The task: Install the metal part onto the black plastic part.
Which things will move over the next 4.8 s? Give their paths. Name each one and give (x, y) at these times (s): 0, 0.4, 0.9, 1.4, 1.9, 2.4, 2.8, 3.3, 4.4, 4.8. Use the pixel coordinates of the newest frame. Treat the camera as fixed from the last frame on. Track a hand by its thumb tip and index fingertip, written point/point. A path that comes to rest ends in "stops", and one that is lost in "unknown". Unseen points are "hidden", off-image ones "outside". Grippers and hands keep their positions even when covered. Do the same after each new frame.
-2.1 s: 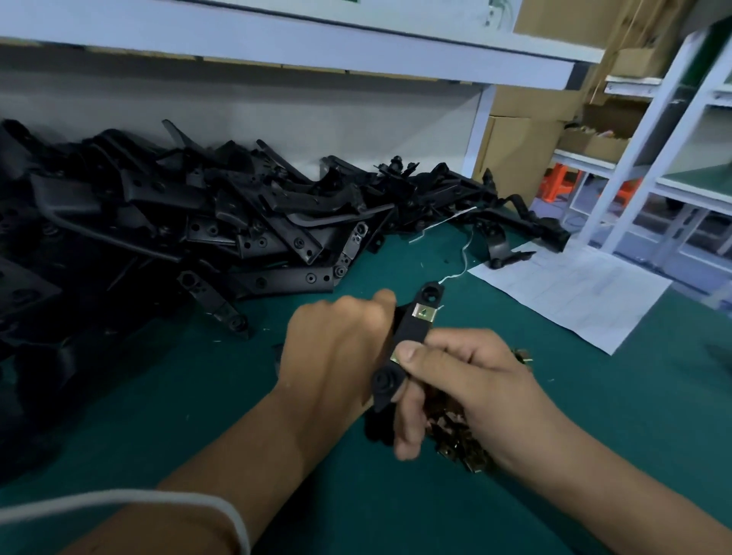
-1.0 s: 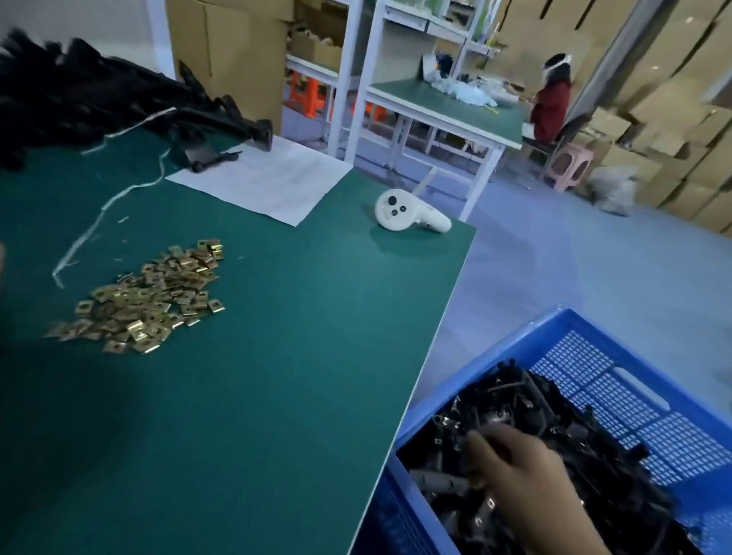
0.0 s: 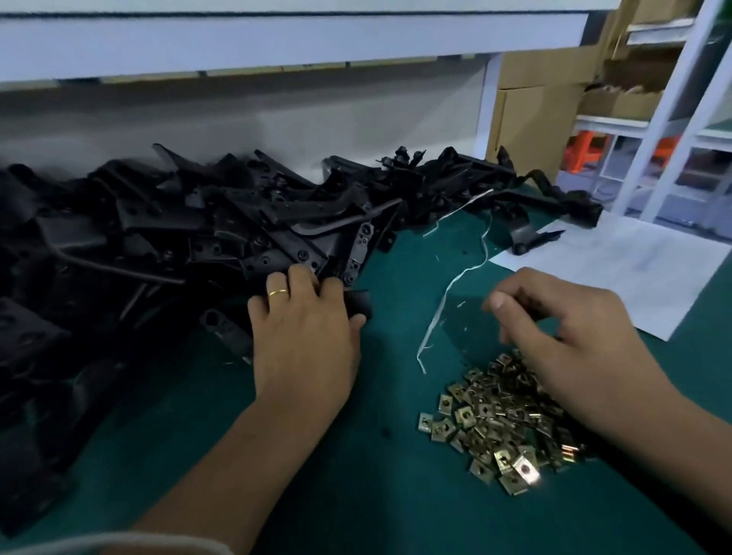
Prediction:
black plastic bracket: (244, 324) (434, 333) (399, 202) (344, 256) (403, 299) (419, 341) (417, 324) (420, 316) (451, 326) (455, 330)
brass metal clip: hidden hidden hidden hidden hidden hidden (456, 333) (473, 330) (480, 294) (479, 302)
left hand: (358, 311)/(328, 294) (447, 348)/(434, 304) (399, 272)/(391, 279) (337, 306)/(348, 276) (434, 315)/(405, 288) (470, 332)/(429, 315) (442, 347)/(429, 298) (444, 357)/(423, 293) (463, 372)/(440, 298) (463, 375)/(446, 297)
right hand: (496, 300)/(497, 319) (466, 327)/(459, 309) (458, 316)/(485, 293) (454, 383)/(448, 380) (457, 375)/(458, 364) (469, 326)/(468, 322) (460, 338)/(458, 333) (465, 349)/(461, 337) (495, 281)/(481, 299) (492, 288)/(478, 305)

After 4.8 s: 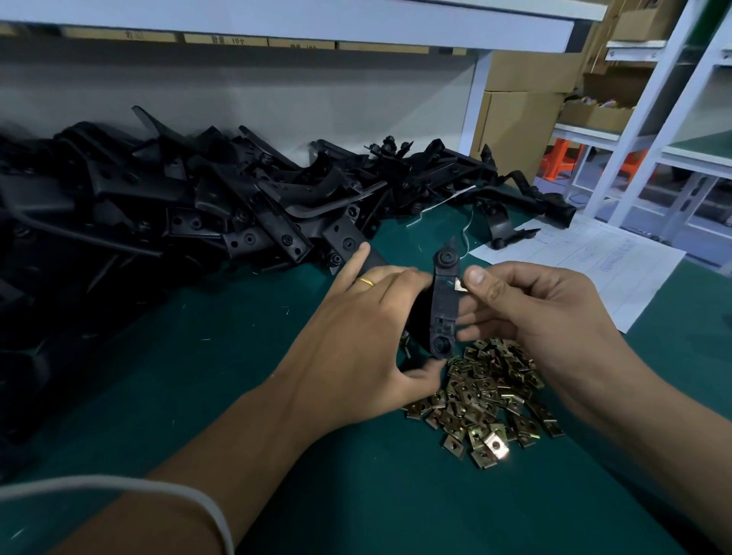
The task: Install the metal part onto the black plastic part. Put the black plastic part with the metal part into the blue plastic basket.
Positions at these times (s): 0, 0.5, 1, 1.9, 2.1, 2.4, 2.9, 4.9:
black plastic bracket: (440, 303) (451, 304) (365, 243) (424, 279) (423, 275) (420, 274) (426, 281) hidden
brass metal clip: (461, 285) (459, 283) (359, 218) (433, 257) (430, 254) (427, 253) (433, 261) hidden
brass metal clip: hidden hidden (404, 339) (448, 299) (446, 299) (448, 298) (448, 303) hidden
left hand: (441, 356)/(428, 282) (451, 357)/(434, 281) (396, 283)/(338, 234) (430, 335)/(407, 256) (429, 330)/(403, 255) (429, 329)/(403, 256) (434, 334)/(407, 261) (360, 293)/(332, 257)
right hand: (474, 272)/(460, 288) (477, 269)/(456, 289) (413, 344)/(401, 328) (453, 291)/(452, 305) stops

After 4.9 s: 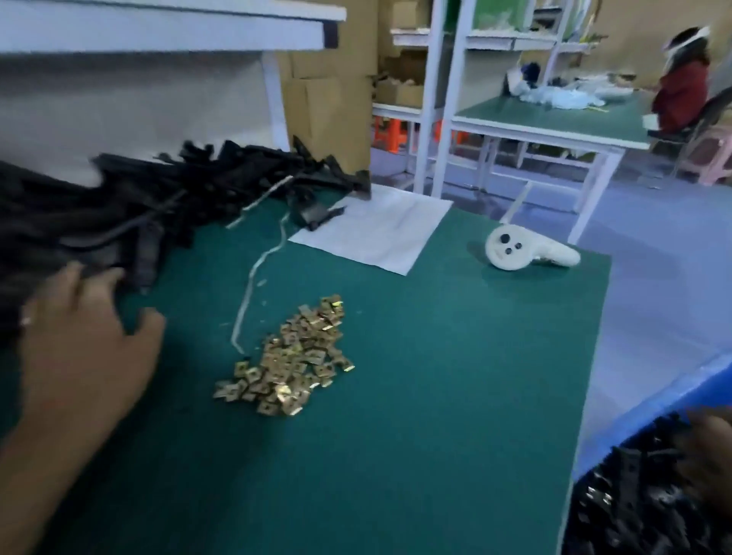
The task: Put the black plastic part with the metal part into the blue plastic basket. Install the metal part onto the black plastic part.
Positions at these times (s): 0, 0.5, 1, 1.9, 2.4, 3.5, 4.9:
black plastic bracket: hidden hidden hidden outside (169, 304) (203, 308) (180, 292)
brass metal clip: hidden hidden hidden hidden (219, 293) (210, 280) (181, 266)
left hand: (156, 306)/(122, 279) (31, 272)/(51, 250) (103, 224)/(111, 234) outside (172, 315)/(164, 294) (179, 321)/(181, 238) (157, 311)/(152, 258)

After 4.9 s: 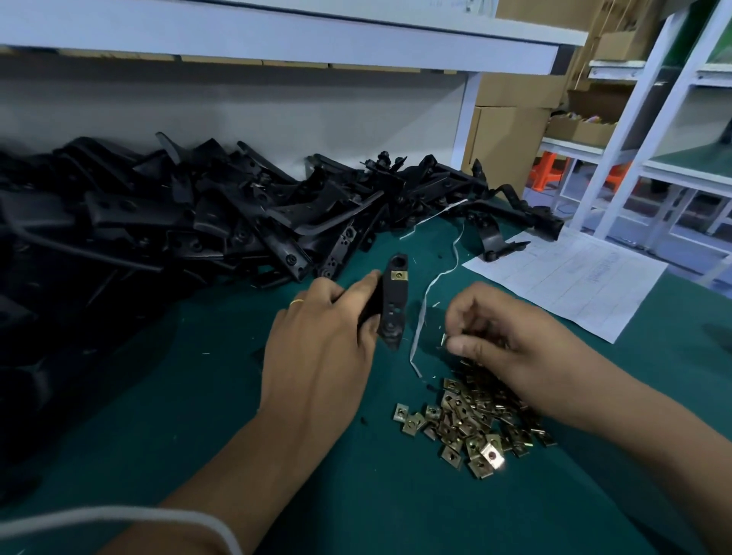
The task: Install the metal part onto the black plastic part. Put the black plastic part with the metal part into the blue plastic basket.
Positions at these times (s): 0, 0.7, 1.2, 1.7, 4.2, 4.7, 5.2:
black plastic bracket: (391, 301) (409, 301) (404, 296) (406, 299) hidden hidden hidden
black plastic bracket: (337, 253) (337, 253) (337, 253) (337, 253) (337, 253) (337, 253) (368, 253)
brass metal clip: (399, 276) (416, 273) (408, 269) (413, 274) hidden hidden hidden
brass metal clip: (444, 341) (430, 312) (425, 309) (416, 316) hidden hidden hidden
left hand: (369, 314)/(374, 262) (384, 311)/(382, 245) (380, 308)/(373, 243) (381, 309)/(377, 242) (376, 287)/(388, 269) (355, 297)/(339, 266) (372, 268)/(349, 241)
right hand: (449, 344)/(449, 333) (441, 309)/(421, 295) (441, 305)/(427, 290) (430, 321)/(420, 319) unknown

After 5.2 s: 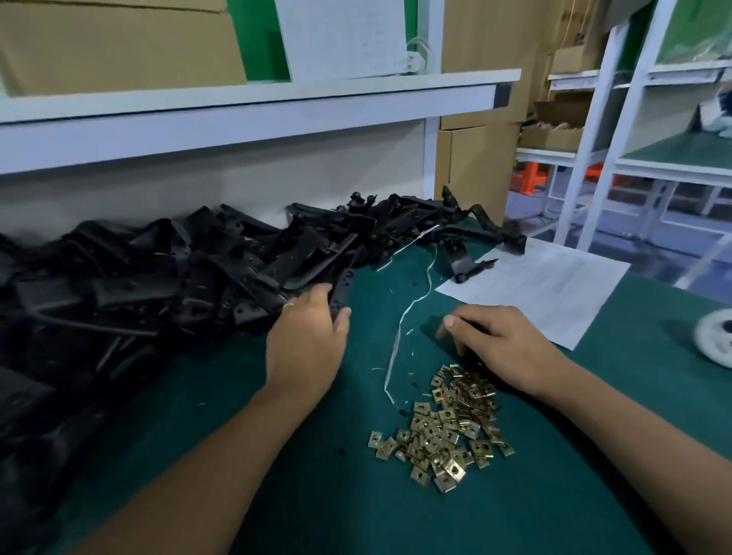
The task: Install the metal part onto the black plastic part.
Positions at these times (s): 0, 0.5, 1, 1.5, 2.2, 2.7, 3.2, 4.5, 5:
black plastic bracket: (340, 293) (395, 370) (377, 346) (386, 356) (386, 353) (391, 358) (400, 355) (370, 334) (383, 341)
brass metal clip: hidden hidden (435, 381) (422, 347) (404, 334) (405, 340) (408, 338) (366, 313) (382, 320)
left hand: (345, 306)/(323, 283) (395, 385)/(388, 337) (358, 359)/(359, 294) (362, 365)/(366, 303) (360, 362)/(364, 298) (364, 366)/(370, 300) (364, 362)/(372, 304) (346, 350)/(335, 303) (360, 358)/(353, 307)
right hand: (447, 316)/(443, 340) (426, 332)/(414, 328) (438, 385)/(428, 372) (430, 351)/(429, 344) (414, 340)/(402, 347) (414, 341)/(401, 350) (416, 338)/(421, 361) (429, 357)/(432, 352) (414, 363)/(400, 338)

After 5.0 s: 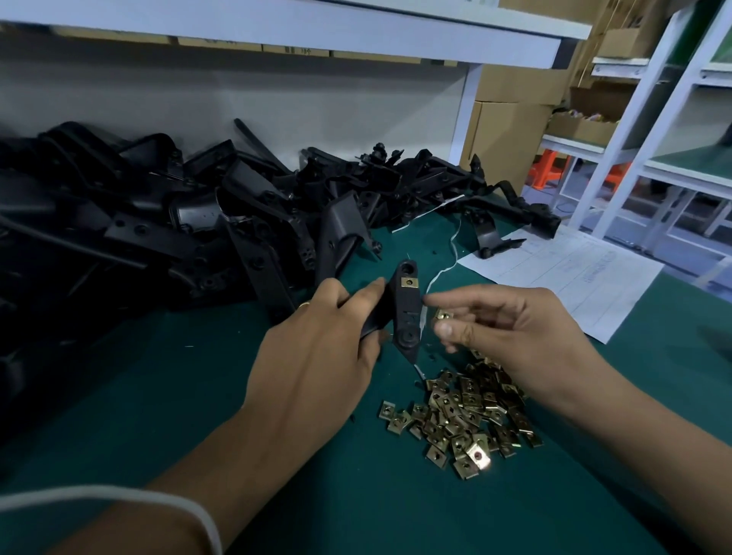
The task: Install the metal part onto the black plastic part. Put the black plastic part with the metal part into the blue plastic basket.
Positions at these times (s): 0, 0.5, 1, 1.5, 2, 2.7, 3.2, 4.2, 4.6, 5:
black plastic bracket: (403, 307) (410, 306) (413, 310) (415, 311) (428, 335) (424, 313) (422, 306) outside outside hidden
brass metal clip: (409, 281) (417, 278) (421, 283) (423, 284) (443, 313) (434, 285) (429, 277) hidden hidden hidden
brass metal clip: (443, 317) (436, 307) (432, 325) (433, 336) (443, 362) (437, 338) (423, 330) hidden hidden hidden
left hand: (378, 321)/(378, 262) (379, 321)/(383, 260) (379, 318)/(379, 252) (379, 316)/(380, 248) (389, 334)/(410, 265) (374, 324)/(400, 253) (375, 320)/(395, 243) unknown
right hand: (447, 333)/(431, 304) (446, 314)/(432, 320) (441, 334)/(430, 338) (442, 345)/(437, 346) (451, 365)/(447, 370) (445, 346)/(427, 341) (436, 334)/(428, 336) unknown

